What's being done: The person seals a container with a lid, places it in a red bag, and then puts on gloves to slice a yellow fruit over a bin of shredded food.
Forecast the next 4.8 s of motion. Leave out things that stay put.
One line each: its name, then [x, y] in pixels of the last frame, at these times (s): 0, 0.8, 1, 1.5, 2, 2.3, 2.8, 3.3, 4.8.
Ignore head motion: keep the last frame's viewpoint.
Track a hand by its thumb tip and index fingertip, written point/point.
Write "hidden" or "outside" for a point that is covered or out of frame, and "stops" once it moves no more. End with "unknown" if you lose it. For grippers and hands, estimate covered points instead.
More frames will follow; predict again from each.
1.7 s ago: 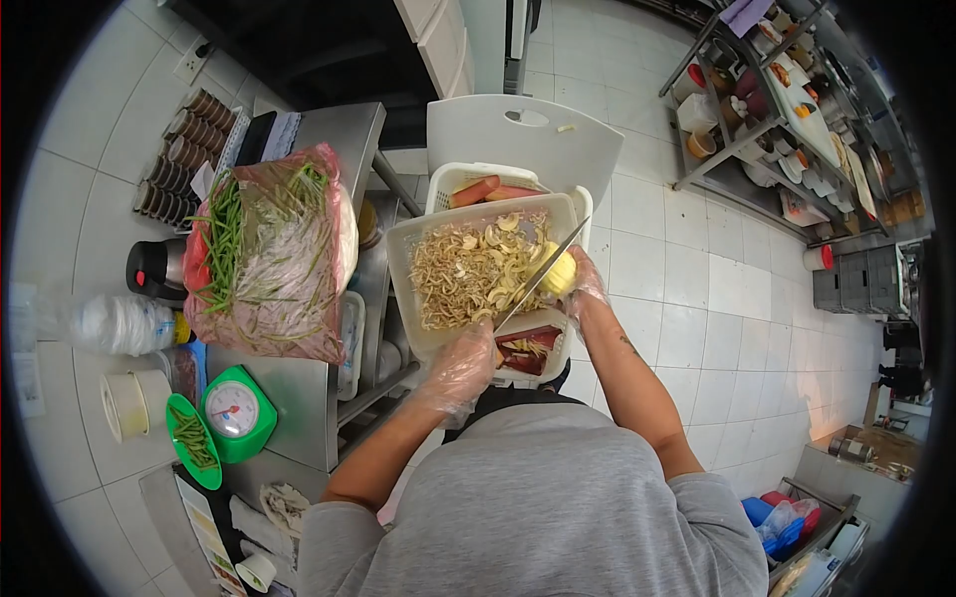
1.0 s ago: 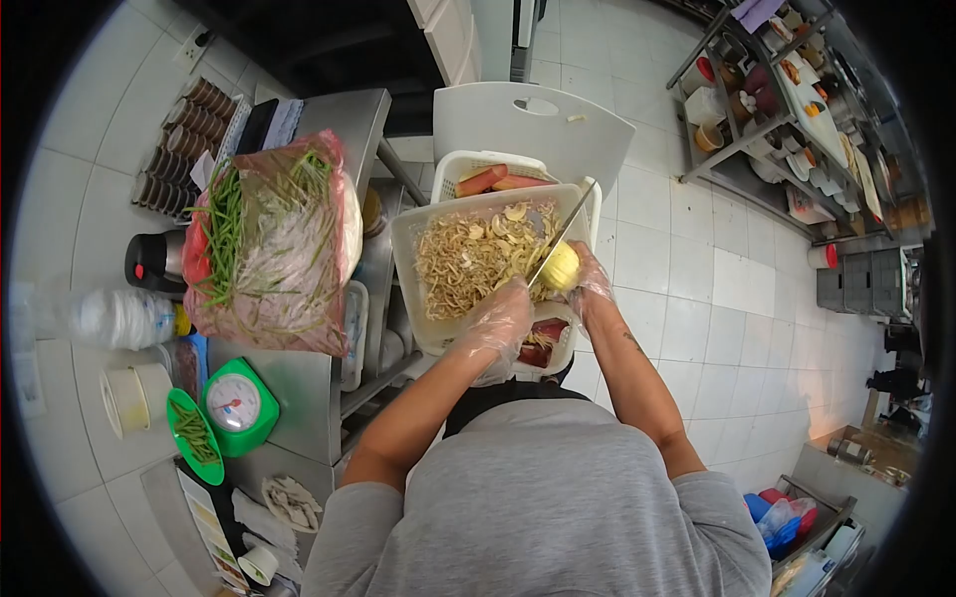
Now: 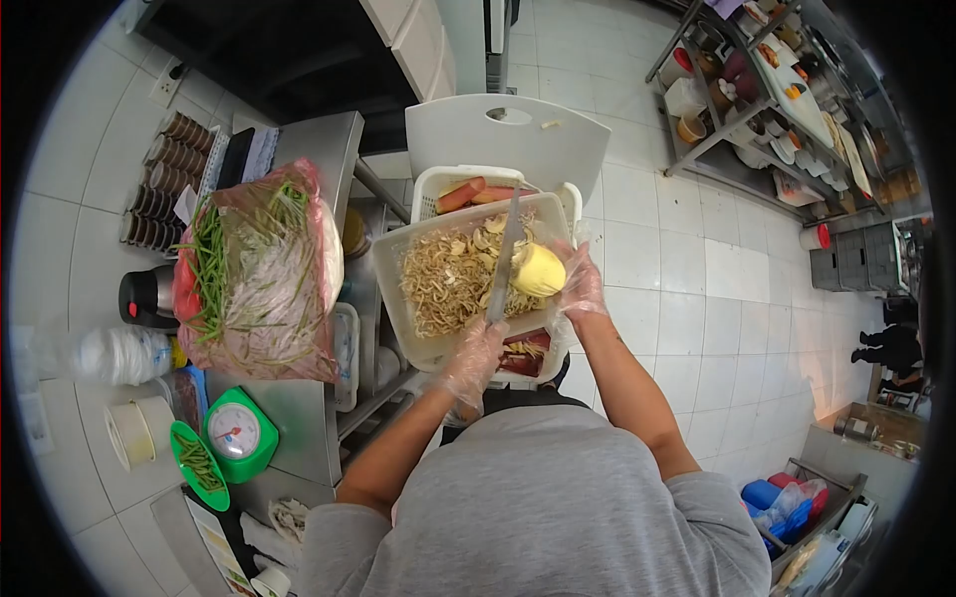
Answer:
large knife with orange handle: [497, 294] [472, 331] [473, 327] [455, 291] [473, 294] [473, 294] [473, 294] [476, 295] [520, 298]
peeled yellow vegetable chunk: [539, 270] [519, 302] [515, 301] [516, 294] [516, 294] [516, 294] [516, 294] [517, 292] [552, 274]
left hand: [505, 324]/[504, 328] [463, 358]/[457, 363] [471, 363]/[463, 368] [456, 320]/[436, 305] [545, 323]/[542, 327] [530, 315]/[532, 315] [460, 248]/[451, 226] [463, 320]/[450, 314] [500, 340]/[495, 325]
right hand: [591, 240]/[551, 242] [523, 302]/[524, 298] [524, 279]/[521, 283] [617, 241]/[560, 231] [583, 233]/[531, 211] [557, 224]/[535, 220] [449, 367]/[454, 369] [505, 310]/[541, 296] [542, 276]/[546, 255]

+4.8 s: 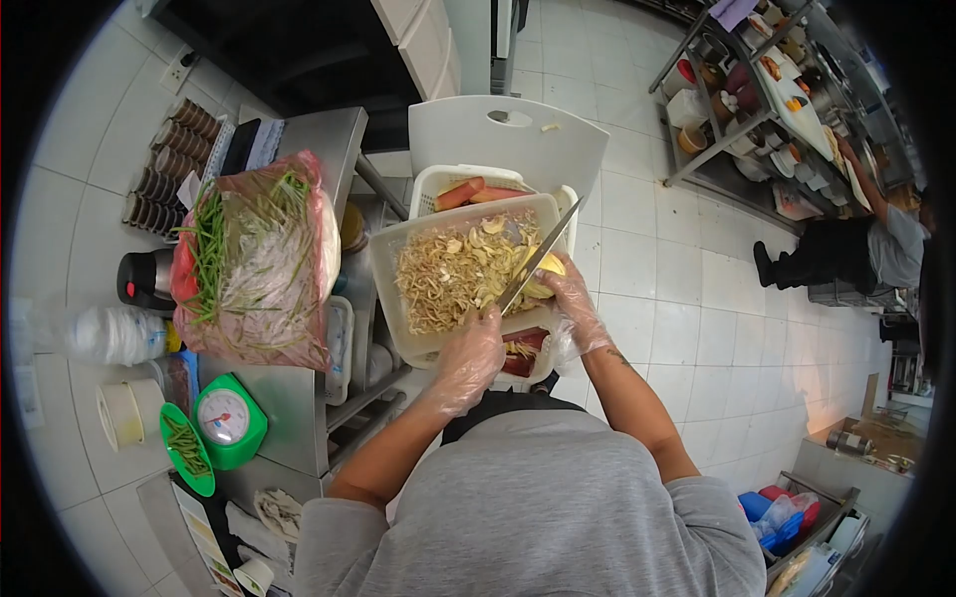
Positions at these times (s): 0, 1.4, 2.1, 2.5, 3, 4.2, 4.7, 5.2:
large knife with orange handle: [512, 294] [510, 302] [496, 305] [493, 307] [469, 304] [497, 309] [512, 277] [498, 302]
left hand: [491, 335]/[488, 320] [482, 350]/[477, 336] [473, 357]/[471, 347] [480, 344]/[474, 336] [448, 352]/[447, 334] [472, 351]/[467, 342] [498, 307]/[495, 300] [467, 348]/[463, 337]
right hand: [536, 274]/[540, 254] [556, 266]/[558, 249] [543, 275]/[549, 249] [541, 278]/[549, 251] [557, 294]/[565, 245] [544, 275]/[541, 256] [535, 283]/[537, 258] [547, 267]/[545, 246]

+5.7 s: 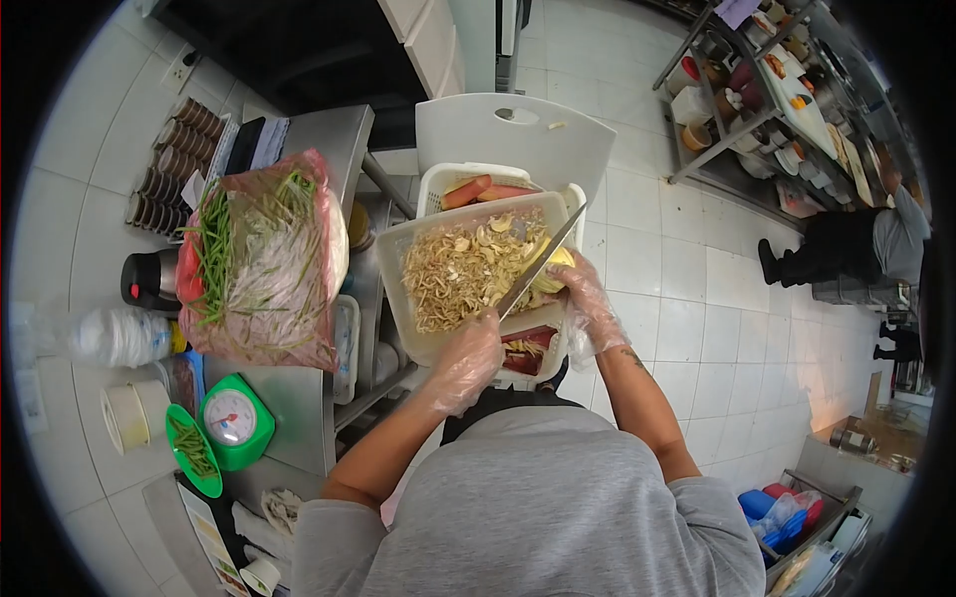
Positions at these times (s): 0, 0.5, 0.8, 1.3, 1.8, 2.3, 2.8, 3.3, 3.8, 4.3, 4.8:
large knife with orange handle: [514, 294] [530, 285] [528, 275] [519, 288] [528, 292] [520, 309] [517, 315] [524, 304] [518, 300] [494, 297] [477, 315]
peeled yellow vegetable chunk: [551, 270] [555, 274] [548, 277] [561, 269] [563, 270] [559, 271] [553, 277] [560, 278] [562, 272] [526, 281] [510, 295]
left hand: [491, 336]/[485, 329] [512, 314]/[508, 309] [515, 309]/[512, 303] [507, 318]/[507, 318] [495, 338]/[490, 333] [490, 356]/[483, 348] [486, 363]/[481, 353] [503, 346]/[497, 337] [511, 317]/[505, 314] [493, 322]/[486, 324] [470, 341]/[465, 339]
right hand: [550, 270]/[549, 250] [556, 274]/[553, 258] [550, 278]/[547, 259] [576, 268]/[560, 249] [593, 254]/[562, 246] [577, 278]/[561, 247] [552, 291]/[551, 251] [560, 283]/[560, 254] [572, 273]/[565, 252] [547, 267]/[547, 247] [522, 272]/[516, 277]

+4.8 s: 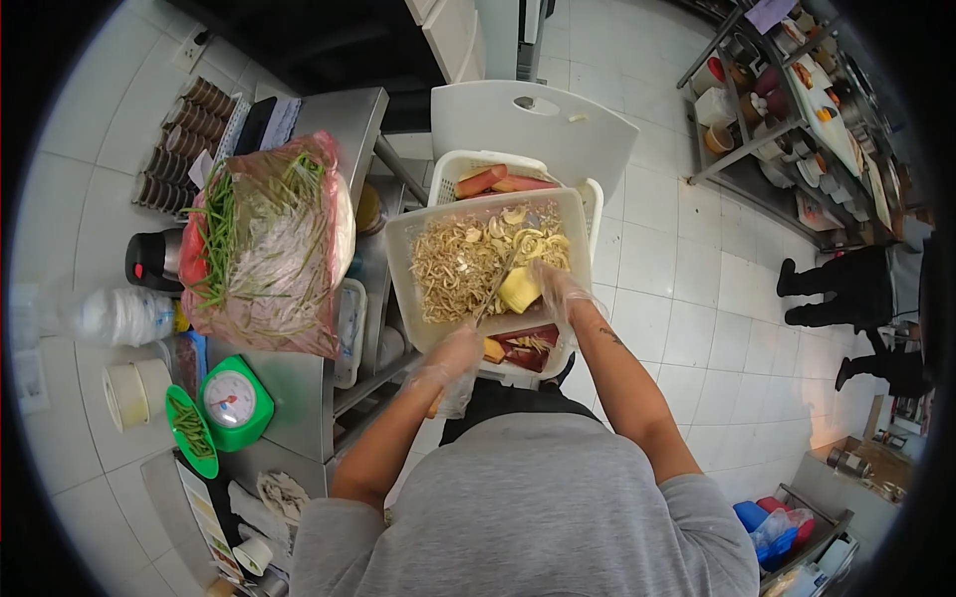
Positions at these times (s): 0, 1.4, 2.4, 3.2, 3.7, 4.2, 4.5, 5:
large knife with orange handle: [484, 309] [522, 305] [527, 315] [533, 285] [516, 299] [518, 296] [498, 292] [530, 306]
peeled yellow vegetable chunk: [520, 290] [557, 268] [565, 271] [551, 279] [572, 262] [555, 268] [577, 261] [572, 265]
left hand: [475, 335]/[471, 332] [491, 353]/[487, 345] [494, 364]/[493, 355] [520, 334]/[511, 328] [503, 335]/[494, 334] [515, 324]/[506, 326] [489, 329]/[484, 332] [498, 349]/[494, 343]
right hand: [533, 267]/[527, 272] [577, 245]/[554, 250] [587, 245]/[563, 249] [571, 253]/[556, 257] [596, 238]/[579, 241] [579, 244]/[567, 242] [601, 237]/[581, 238] [598, 238]/[575, 239]

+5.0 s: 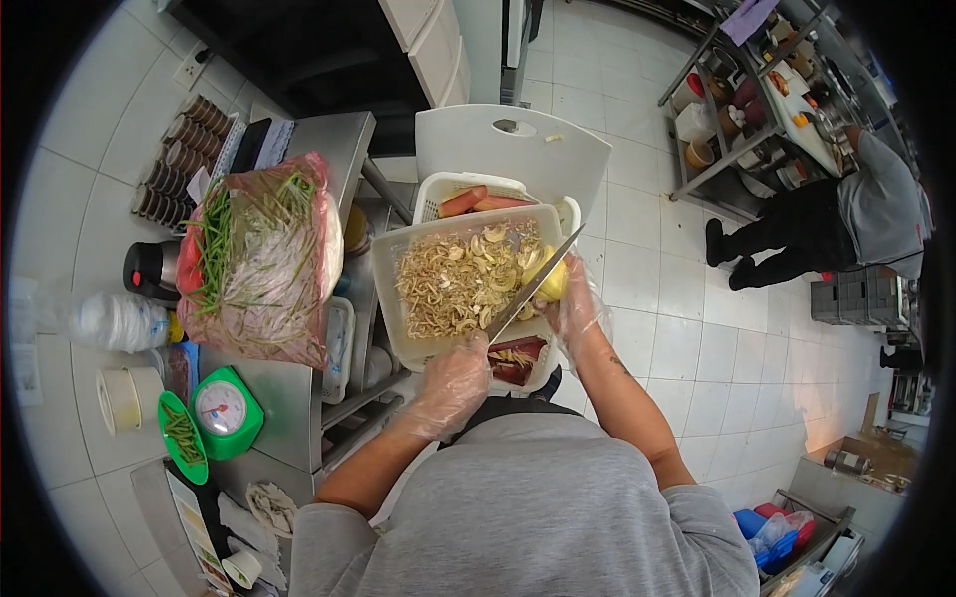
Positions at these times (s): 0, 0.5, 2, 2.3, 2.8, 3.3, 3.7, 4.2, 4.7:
large knife with orange handle: [506, 315] [513, 296] [503, 317] [498, 319] [509, 286] [506, 288] [482, 300] [458, 321] [477, 315]
peeled yellow vegetable chunk: [548, 278] [539, 282] [549, 269] [546, 269] [528, 281] stops
left hand: [477, 356]/[473, 351] [494, 328]/[490, 325] [473, 363]/[470, 353] [471, 363]/[465, 357] [488, 332]/[481, 329] [492, 325]/[490, 322] [481, 327]/[477, 332] [450, 352]/[446, 356] [455, 353]/[452, 354]
right hand: [572, 250]/[550, 253] [553, 256]/[535, 257] [574, 246]/[554, 247] [570, 246]/[550, 247] [549, 254]/[528, 256] [554, 255]/[534, 257] [555, 246]/[528, 244] [542, 255]/[517, 259] [538, 248]/[517, 256]

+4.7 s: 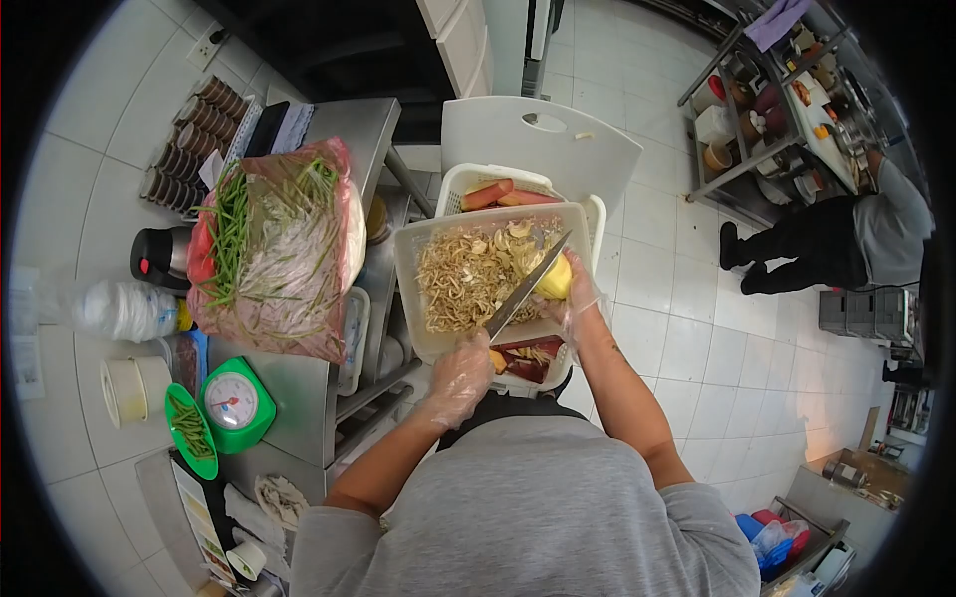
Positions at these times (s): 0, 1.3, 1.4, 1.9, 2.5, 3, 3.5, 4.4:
large knife with orange handle: [503, 313] [475, 327] [489, 325] [508, 320] [510, 322] [522, 303] [525, 310] [528, 311]
peeled yellow vegetable chunk: [553, 275] [542, 280] [544, 278] [554, 280] [553, 279] [555, 281] [563, 272] [573, 265]
left hand: [480, 352]/[476, 352] [471, 359]/[461, 366] [478, 358]/[469, 364] [479, 363]/[476, 361] [482, 370]/[479, 363] [508, 337]/[501, 339] [496, 359]/[491, 355] [504, 361]/[498, 353]
right hand: [566, 247]/[544, 254] [564, 260]/[540, 258] [571, 260]/[546, 256] [568, 254]/[549, 255] [569, 254]/[552, 257] [575, 258]/[558, 260] [581, 247]/[566, 250] [593, 243]/[577, 245]

